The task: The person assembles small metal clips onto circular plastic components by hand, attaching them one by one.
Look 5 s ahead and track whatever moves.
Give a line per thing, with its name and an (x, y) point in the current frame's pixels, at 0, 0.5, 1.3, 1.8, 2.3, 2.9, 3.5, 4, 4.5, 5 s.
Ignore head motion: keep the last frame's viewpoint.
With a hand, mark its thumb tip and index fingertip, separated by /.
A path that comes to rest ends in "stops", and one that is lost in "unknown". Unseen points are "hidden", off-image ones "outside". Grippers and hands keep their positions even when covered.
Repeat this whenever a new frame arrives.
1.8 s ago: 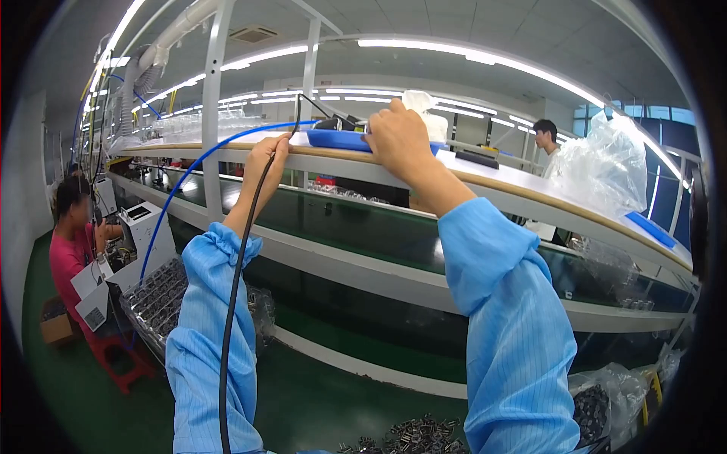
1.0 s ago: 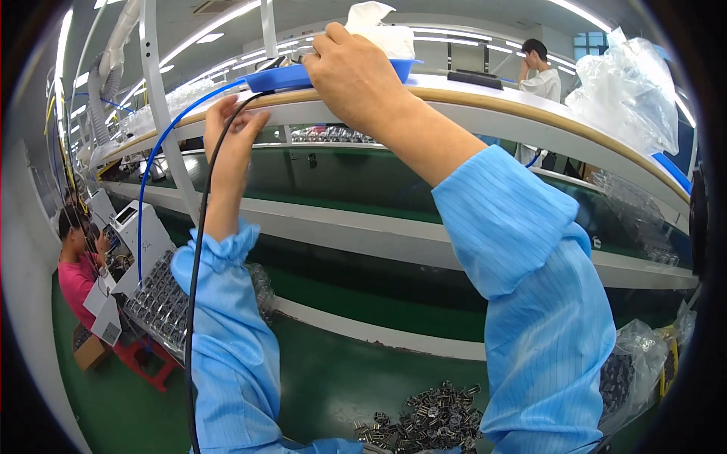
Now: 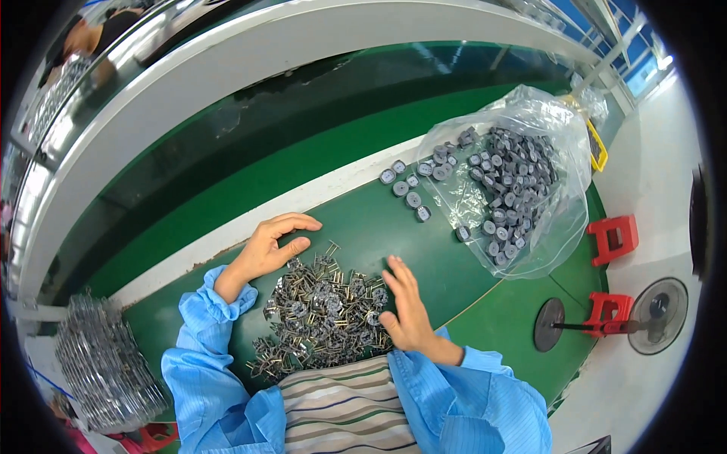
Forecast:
round gray plastic cap: hidden hidden (290, 218) (295, 211) (298, 215) (302, 218) (300, 217) (301, 217) (253, 184) (227, 191)
round gray plastic cap: hidden hidden hidden hidden (306, 226) (307, 226) (306, 228) (297, 232) (289, 237) (314, 229)
pronged metal clip: hidden hidden (333, 259) (330, 243) (333, 211) (308, 207) (301, 215) (301, 216) (253, 181) (227, 188)
left hand: (310, 243)/(316, 229) (319, 255)/(324, 242) (320, 238)/(321, 213) (314, 234)/(322, 212) (324, 236)/(322, 208) (325, 238)/(317, 215) (326, 240)/(316, 216) (326, 237)/(320, 216) (267, 193)/(258, 174) (322, 246)/(323, 225)
right hand: (377, 314)/(385, 267) (376, 217)/(381, 184) (363, 271)/(359, 263) (361, 246)/(362, 241) (371, 225)/(369, 220) (333, 212)/(334, 210) (324, 219)/(328, 214) (326, 219)/(329, 213) (356, 208)/(357, 203) (351, 259)/(348, 251)

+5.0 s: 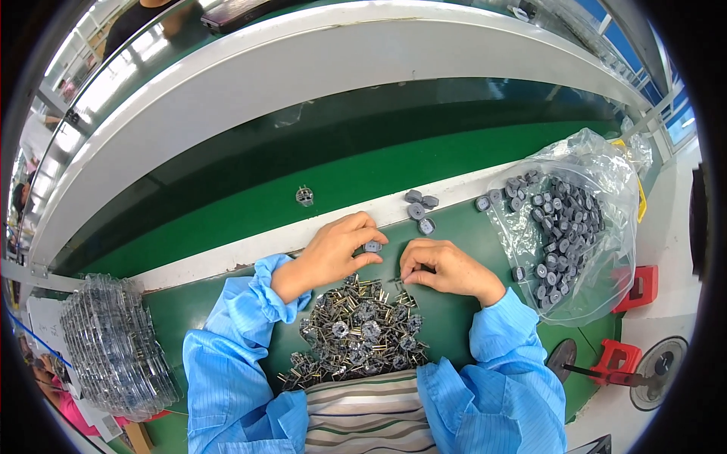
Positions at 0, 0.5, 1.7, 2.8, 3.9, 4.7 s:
round gray plastic cap: (371, 246) (372, 243) (374, 245) (228, 219) stops
round gray plastic cap: hidden hidden hidden (409, 227) (383, 254) (322, 220)
round gray plastic cap: hidden hidden hidden (401, 177) (401, 177) (346, 193)
round gray plastic cap: hidden hidden hidden (387, 184) (387, 184) (331, 197)
round gray plastic cap: hidden hidden hidden (392, 215) (370, 250) (343, 259)
pronged metal clip: (399, 281) (401, 253) (370, 246) (228, 217) stops
left hand: (378, 266)/(384, 245) (387, 262)/(390, 233) (378, 255)/(372, 235) (383, 254)/(392, 216) (386, 264)/(384, 243) (341, 205)/(335, 189)
right hand: (408, 284)/(407, 276) (401, 249)/(408, 243) (391, 255)/(396, 243) (406, 239)/(408, 233) (389, 247)/(396, 242) (392, 266)/(394, 256)

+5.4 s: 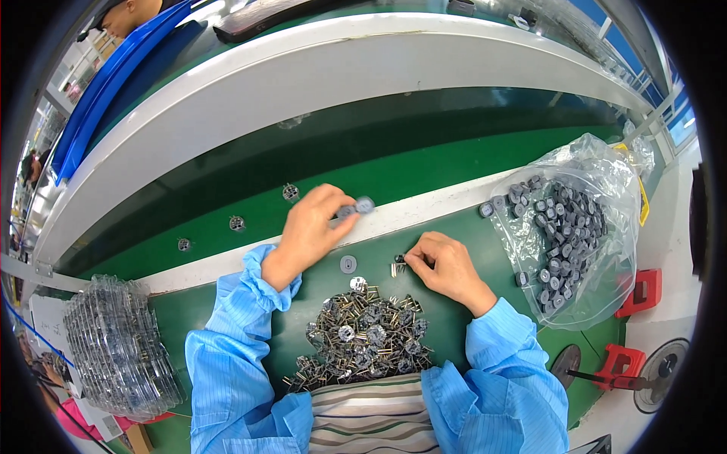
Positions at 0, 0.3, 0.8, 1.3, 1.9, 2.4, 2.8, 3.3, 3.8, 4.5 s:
round gray plastic cap: (365, 205) (391, 242) (393, 245) (388, 247) (389, 249) (392, 252) (398, 251) (378, 204) (324, 196) (324, 196)
round gray plastic cap: (346, 212) (374, 240) (376, 245) (375, 246) (374, 251) (376, 254) (379, 252) (372, 253) (373, 244) (375, 246)
pronged metal clip: (399, 263) (413, 256) (414, 245) (387, 246) (390, 249) (392, 251) (397, 250) (376, 202) (323, 193) (323, 193)
left hand: (354, 217)/(352, 202) (384, 253)/(387, 235) (389, 259)/(391, 239) (389, 259)/(390, 240) (389, 261)/(391, 240) (389, 264)/(391, 245) (388, 263)/(391, 245) (384, 259)/(380, 238) (388, 254)/(388, 238) (383, 260)/(387, 237)
right hand: (408, 259)/(415, 261) (420, 256)/(427, 253) (412, 246)/(415, 242) (398, 242)/(403, 240) (396, 246)/(402, 243) (396, 268)/(407, 258) (398, 264)/(400, 242) (388, 211)/(384, 187) (394, 235)/(393, 221) (424, 250)/(430, 242)

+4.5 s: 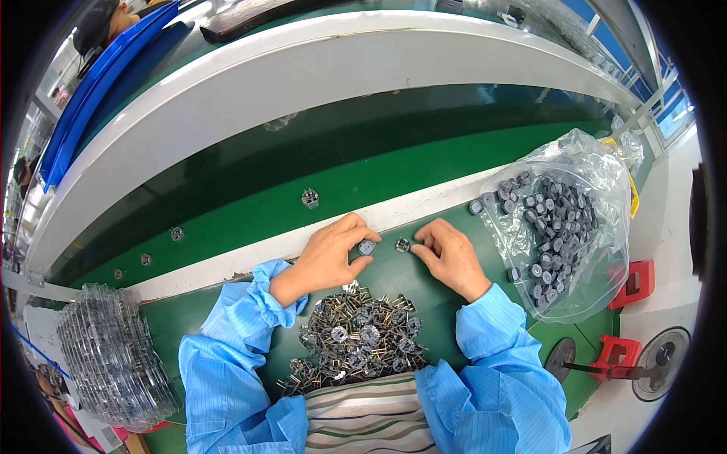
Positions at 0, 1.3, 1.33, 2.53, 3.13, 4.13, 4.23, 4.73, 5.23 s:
round gray plastic cap: (366, 246) (325, 204) (319, 201) (242, 225) stops
round gray plastic cap: hidden (347, 268) (347, 268) (372, 246) (373, 249) (372, 250) (373, 251) (365, 248) (363, 223)
pronged metal clip: (402, 245) (325, 201) (319, 199) (242, 222) stops
pronged metal clip: hidden (361, 294) (361, 294) (394, 252) (372, 248) (371, 249) (372, 249) (362, 246) (370, 223)
left hand: (374, 260)/(377, 237) (341, 215)/(333, 200) (337, 213)/(329, 198) (382, 260)/(383, 239) (380, 265)/(376, 243) (379, 265)/(375, 243) (378, 265)/(375, 243) (376, 264)/(374, 242) (350, 232)/(347, 215)
right hand: (415, 248)/(421, 240) (371, 295)/(378, 287) (370, 296)/(377, 288) (397, 248)/(401, 245) (379, 244)/(386, 239) (380, 247)/(385, 243) (382, 244)/(387, 242) (376, 247)/(383, 243) (453, 217)/(458, 211)

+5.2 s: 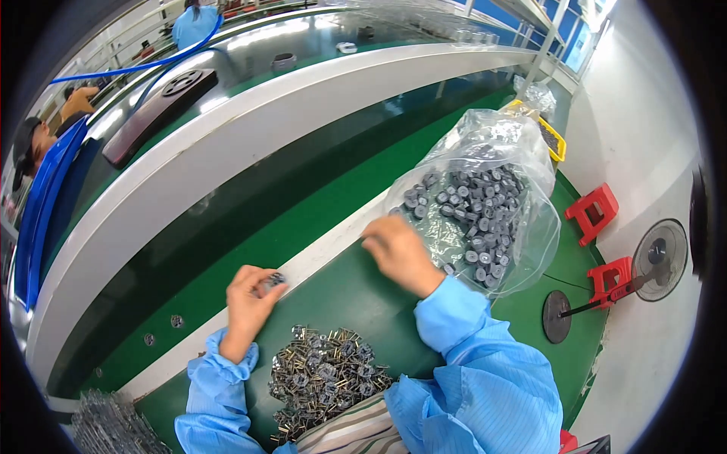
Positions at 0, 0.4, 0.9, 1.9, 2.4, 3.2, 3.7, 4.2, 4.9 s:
round gray plastic cap: (275, 279) (251, 265) (139, 342) stops
round gray plastic cap: hidden hidden hidden hidden (358, 254) (307, 291) (312, 301) (306, 302) (204, 288)
round gray plastic cap: hidden hidden hidden hidden (346, 257) (299, 296) (309, 303) (301, 306) (289, 311)
pronged metal clip: (275, 278) (251, 262) (139, 341) stops
pronged metal clip: hidden hidden hidden hidden hidden (318, 301) (299, 303) (297, 303) (204, 286)
left hand: (283, 287)/(275, 273) (256, 275)/(245, 260) (262, 273)/(248, 251) (297, 289)/(299, 263) (336, 282)/(352, 260) (320, 305)/(313, 281) (329, 312)/(319, 292) (327, 310)/(319, 291) (284, 323)/(294, 296)
right hand: (369, 242)/(371, 235) (468, 172)/(475, 172) (418, 201)/(424, 201) (402, 286)/(416, 246) (345, 332)/(332, 319) (350, 296)/(338, 292) (325, 296)/(330, 290) (324, 298)/(333, 290) (337, 296)/(339, 290)

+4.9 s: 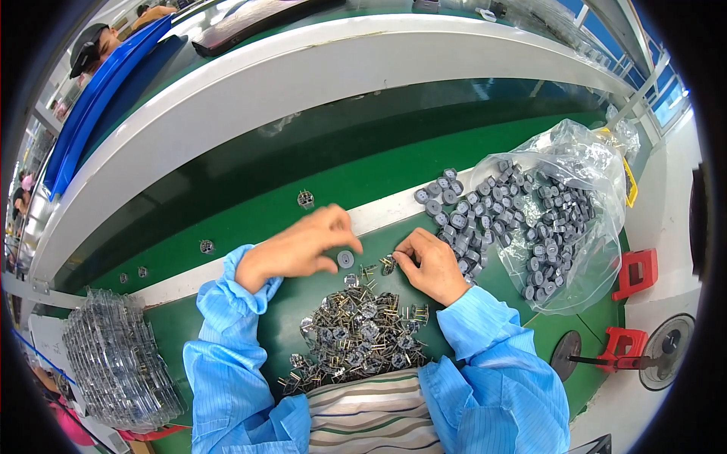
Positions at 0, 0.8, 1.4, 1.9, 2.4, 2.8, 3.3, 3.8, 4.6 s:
round gray plastic cap: (345, 259) (371, 249) (371, 253) (375, 254) (378, 255) (378, 256) (379, 255) (316, 198) (289, 202)
pronged metal clip: (389, 263) (383, 280) (390, 262) (401, 253) (379, 254) (378, 255) (379, 254) (316, 196) (289, 199)
left hand: (335, 270)/(356, 245) (372, 249)/(379, 237) (380, 269)/(382, 253) (371, 280)/(378, 268) (379, 270)/(378, 246) (378, 270)/(375, 248) (379, 269)/(375, 248) (320, 207)/(311, 195) (367, 242)/(377, 228)
right hand: (397, 258)/(401, 252) (385, 294)/(394, 279) (385, 273)/(389, 257) (403, 252)/(404, 246) (387, 254)/(391, 248) (386, 253)/(392, 247) (385, 255)/(391, 249) (430, 221)/(431, 198) (406, 258)/(404, 251)

